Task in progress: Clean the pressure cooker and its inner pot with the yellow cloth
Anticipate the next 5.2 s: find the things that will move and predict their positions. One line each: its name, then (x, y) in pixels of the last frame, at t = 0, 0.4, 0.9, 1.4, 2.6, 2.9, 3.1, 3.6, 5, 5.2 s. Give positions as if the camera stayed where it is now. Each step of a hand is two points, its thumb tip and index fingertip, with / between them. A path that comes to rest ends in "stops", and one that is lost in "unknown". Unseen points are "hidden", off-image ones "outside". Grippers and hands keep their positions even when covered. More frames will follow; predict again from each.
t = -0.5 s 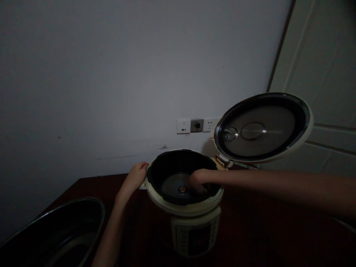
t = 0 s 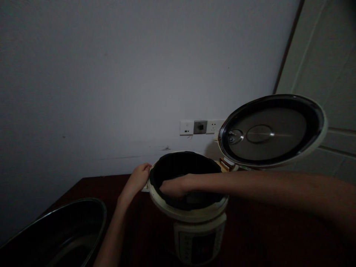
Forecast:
yellow cloth: hidden (174, 180) (196, 193) (186, 197) (177, 181) (192, 183) (199, 193) (173, 186) (193, 172) (187, 172)
right hand: (174, 199)/(167, 203) (170, 181)/(168, 178) (199, 188)/(194, 191) (188, 196)/(173, 196) (184, 178)/(181, 179) (188, 186)/(187, 182) (196, 194)/(195, 191) (170, 192)/(168, 198) (193, 179)/(192, 175) unknown

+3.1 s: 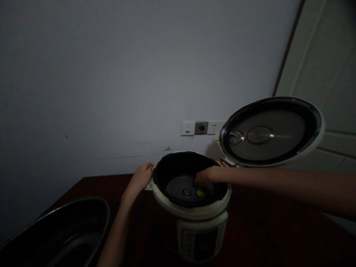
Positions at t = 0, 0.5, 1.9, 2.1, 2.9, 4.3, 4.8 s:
yellow cloth: (200, 192) (175, 185) (195, 172) (188, 172) (164, 172) hidden (178, 194)
right hand: (198, 193)/(197, 191) (173, 191)/(171, 196) (195, 178)/(194, 175) unknown

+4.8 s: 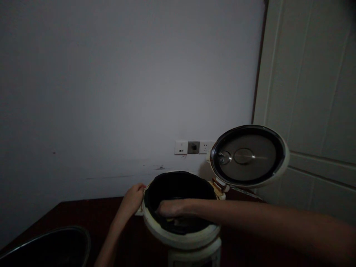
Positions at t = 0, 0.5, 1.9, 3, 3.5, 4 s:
yellow cloth: (171, 220) hidden (171, 215) (159, 195) (188, 169) (200, 212)

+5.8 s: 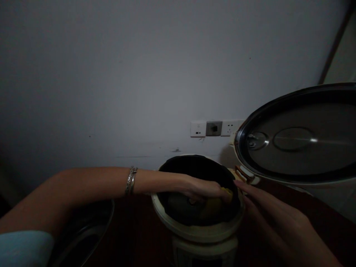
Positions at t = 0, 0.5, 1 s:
yellow cloth: (221, 199) (176, 204) (174, 166)
left hand: (224, 204)/(225, 206) (188, 206)/(183, 214) (177, 188)/(168, 180)

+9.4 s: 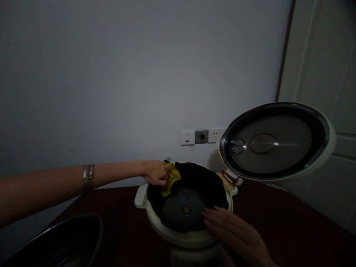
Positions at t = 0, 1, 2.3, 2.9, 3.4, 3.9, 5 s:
yellow cloth: (171, 177) (186, 187) (163, 168) (171, 166) (188, 168) (204, 171) (198, 213)
left hand: (168, 186)/(162, 188) (175, 182)/(186, 176) (153, 175)/(157, 176) (155, 177)/(159, 181) (155, 177)/(158, 182) (154, 178)/(156, 183) (152, 177)/(156, 180)
right hand: (219, 246)/(207, 224) (210, 210)/(202, 171) (168, 175)/(156, 168) (177, 172)/(166, 165) (198, 174)/(185, 168) (202, 179)/(206, 179) (186, 230)/(181, 229)

